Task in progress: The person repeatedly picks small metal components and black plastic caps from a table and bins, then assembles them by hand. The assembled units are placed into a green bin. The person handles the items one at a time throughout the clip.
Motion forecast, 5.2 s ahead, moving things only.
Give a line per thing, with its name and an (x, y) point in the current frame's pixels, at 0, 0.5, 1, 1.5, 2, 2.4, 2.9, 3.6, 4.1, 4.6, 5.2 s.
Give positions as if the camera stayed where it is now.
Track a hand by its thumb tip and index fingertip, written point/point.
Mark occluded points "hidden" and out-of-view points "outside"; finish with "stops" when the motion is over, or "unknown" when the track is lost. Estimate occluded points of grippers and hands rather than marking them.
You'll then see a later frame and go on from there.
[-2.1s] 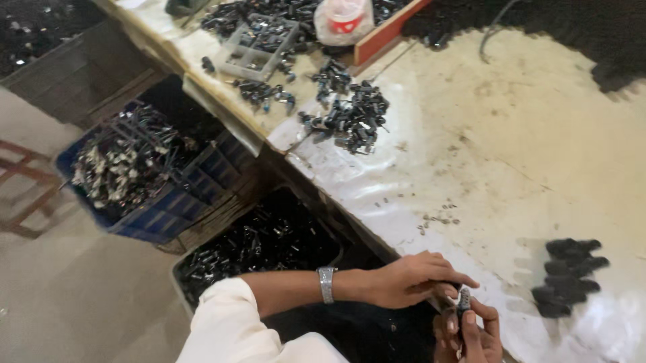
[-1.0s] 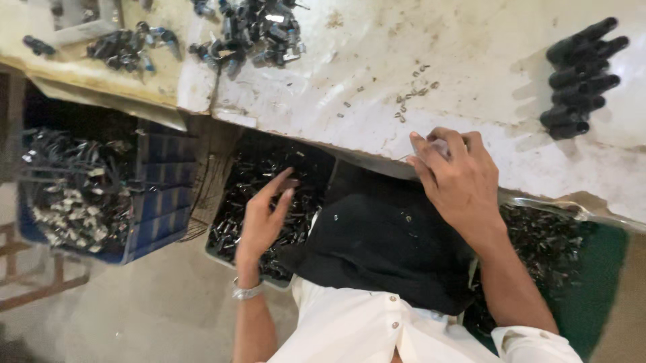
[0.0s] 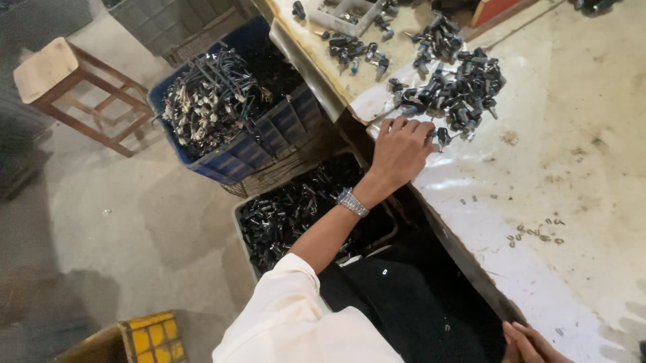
lock cylinder with key: (436, 136) (499, 258) (509, 323) (512, 336) outside (530, 351) (523, 316) (527, 336) (525, 325) (496, 234) (421, 161)
left hand: (433, 142)/(432, 130) (495, 260)/(502, 253) (513, 307)/(508, 316) (507, 336)/(506, 332) (623, 342)/(619, 335) (532, 353)/(549, 353) (515, 326)/(533, 308) (511, 343)/(532, 326) (515, 327)/(535, 309) (498, 245)/(506, 225) (424, 167)/(427, 150)
right hand: (514, 329)/(514, 319) (524, 330)/(526, 328) (518, 322)/(515, 325) (515, 342)/(518, 330) outside outside (559, 349)/(583, 340) (528, 351)/(542, 355) (526, 339)/(542, 342) (570, 312)/(578, 299) (536, 248)/(563, 228)

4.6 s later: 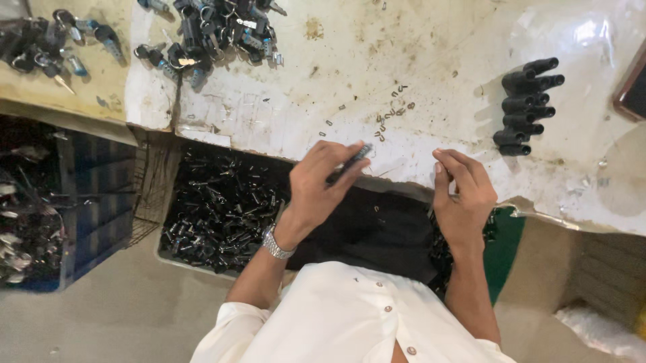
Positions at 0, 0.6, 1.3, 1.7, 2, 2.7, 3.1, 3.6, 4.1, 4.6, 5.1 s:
lock cylinder with key: (356, 156) (243, 145) (266, 148) (345, 176) (378, 180) (443, 173) (363, 163) (373, 148) (377, 165) (440, 193) (500, 218)
left hand: (364, 162)/(357, 144) (252, 145)/(238, 132) (278, 150)/(266, 133) (350, 186)/(344, 162) (382, 193)/(375, 175) (441, 189)/(446, 171) (373, 170)/(366, 153) (383, 163)/(378, 141) (384, 176)/(383, 157) (395, 207)/(411, 201) (509, 85)/(533, 54)
right hand: (439, 163)/(438, 151) (391, 125)/(399, 94) (341, 127)/(338, 108) (375, 167)/(377, 160) (394, 174)/(402, 169) (444, 172)/(459, 171) (398, 165)/(402, 143) (433, 139)/(436, 129) (389, 128)/(391, 115) (419, 178)/(416, 162) (518, 208)/(505, 199)

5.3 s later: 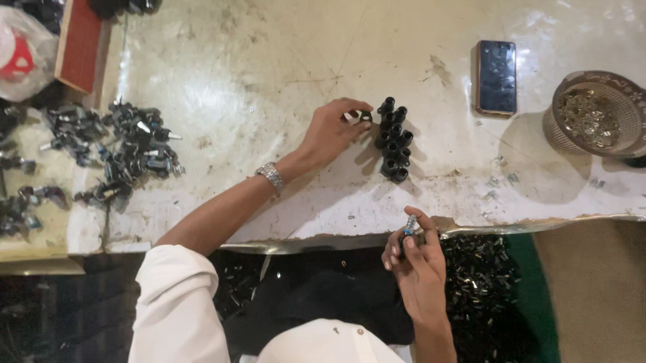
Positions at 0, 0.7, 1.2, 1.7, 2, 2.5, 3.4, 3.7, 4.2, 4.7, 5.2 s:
lock cylinder with key: hidden hidden hidden hidden (225, 220) (323, 250) (355, 260) (411, 262) (387, 252) (330, 268) hidden
black plastic cap: hidden hidden hidden hidden hidden hidden hidden (390, 171) (360, 235) hidden hidden
left hand: (367, 127)/(370, 109) (311, 270)/(319, 227) (187, 319)/(182, 279) (149, 170)/(149, 155) (220, 215)/(226, 204) (309, 247)/(327, 245) (340, 266)/(339, 264) (390, 188)/(390, 170) (369, 241)/(356, 232) (322, 267)/(336, 239) (185, 300)/(199, 274)
right hand: (410, 239)/(408, 214) (311, 272)/(308, 266) (283, 212)/(277, 184) (323, 210)/(324, 206) (318, 238)/(320, 233) (340, 249)/(343, 244) (358, 262)/(358, 247) (412, 265)/(413, 258) (397, 256)/(391, 246) (332, 285)/(338, 277) (293, 232)/(294, 203)

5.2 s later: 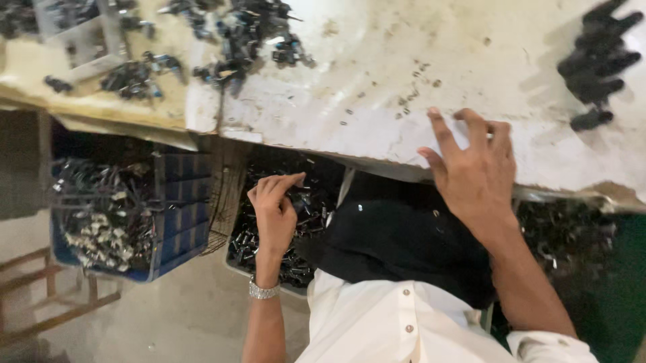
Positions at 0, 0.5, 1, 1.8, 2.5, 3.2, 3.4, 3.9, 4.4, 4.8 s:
lock cylinder with key: hidden hidden (441, 178) (567, 231) (483, 209) hidden hidden hidden hidden hidden
lock cylinder with key: hidden hidden (289, 57) (289, 57) (289, 57) (289, 57) (289, 57) (367, 128) (457, 186) (527, 207)
black plastic cap: (591, 120) (591, 120) (591, 120) (591, 120) (470, 200) hidden hidden hidden hidden hidden
left hand: (286, 196)/(304, 175) (298, 50)/(306, 41) (427, 181)/(441, 178) (571, 149)/(577, 120) (474, 206)/(485, 190) (281, 207)/(296, 180) (290, 119)/(294, 98) (373, 133)/(363, 117) (454, 198)/(456, 185) (501, 178)/(512, 167)
right hand: (422, 153)/(434, 120) (490, 173)/(496, 169) (457, 183)/(469, 176) (578, 233)/(579, 226) (494, 224)/(497, 213) (422, 117)/(431, 82) (450, 113)/(451, 106) (479, 179)/(481, 171) (463, 194)/(475, 187) (540, 209)/(533, 199)

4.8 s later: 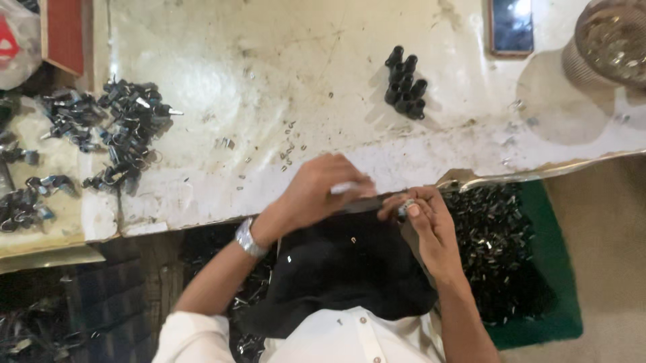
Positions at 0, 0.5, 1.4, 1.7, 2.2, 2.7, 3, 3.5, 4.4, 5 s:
lock cylinder with key: (406, 209) (427, 209) hidden hidden hidden hidden hidden hidden hidden hidden
black plastic cap: (393, 94) (371, 123) hidden hidden hidden hidden hidden hidden hidden hidden
large pile of lock cylinders: (131, 129) (131, 129) (131, 129) (131, 129) (139, 117) (185, 133) (203, 123) (199, 131) stops
left hand: (368, 193)/(371, 182) (390, 132)/(374, 122) (274, 250)/(276, 237) (218, 277)/(226, 259) (176, 94)/(156, 85) (137, 147)/(120, 144) (179, 126)/(159, 112) outside (89, 172)/(85, 157) (44, 152)/(24, 140)
right hand: (409, 207)/(405, 201) (434, 220)/(422, 186) (299, 239)/(297, 230) (303, 180)/(295, 153) (368, 179)/(375, 178) (377, 177)/(384, 176) (366, 180)/(369, 178) (378, 164)/(381, 165) (363, 167)/(366, 168) (375, 179)/(380, 181)

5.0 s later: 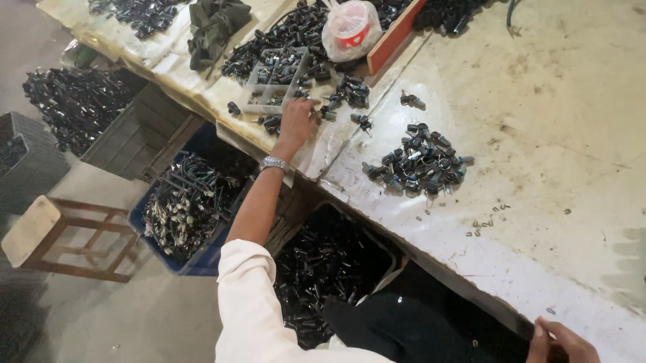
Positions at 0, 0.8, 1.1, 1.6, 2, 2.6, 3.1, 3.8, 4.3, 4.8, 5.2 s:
lock cylinder with key: hidden hidden hidden hidden hidden hidden hidden (553, 315) (542, 337) outside outside
small pile of lock cylinders: (350, 94) (359, 95) (400, 134) hidden hidden hidden hidden hidden hidden hidden hidden
lock cylinder with key: (413, 101) (413, 101) (413, 101) (413, 101) (418, 102) (458, 128) hidden hidden hidden hidden hidden
left hand: (326, 112)/(324, 99) (370, 82)/(358, 67) (408, 114)/(414, 113) (412, 95)/(406, 73) (423, 94)/(429, 89) (465, 129)/(473, 112) (500, 150)/(526, 121) (547, 323)/(555, 297) (537, 349)/(549, 325) outside/(577, 351) (601, 254)/(629, 247)
right hand: (541, 322)/(545, 329) (522, 331)/(530, 329) (527, 334)/(533, 335) (537, 348)/(546, 344) (543, 346)/(550, 340) outside/(558, 360) (536, 358)/(543, 350) (575, 350)/(586, 345) (556, 347)/(566, 347) (570, 356)/(561, 343) outside

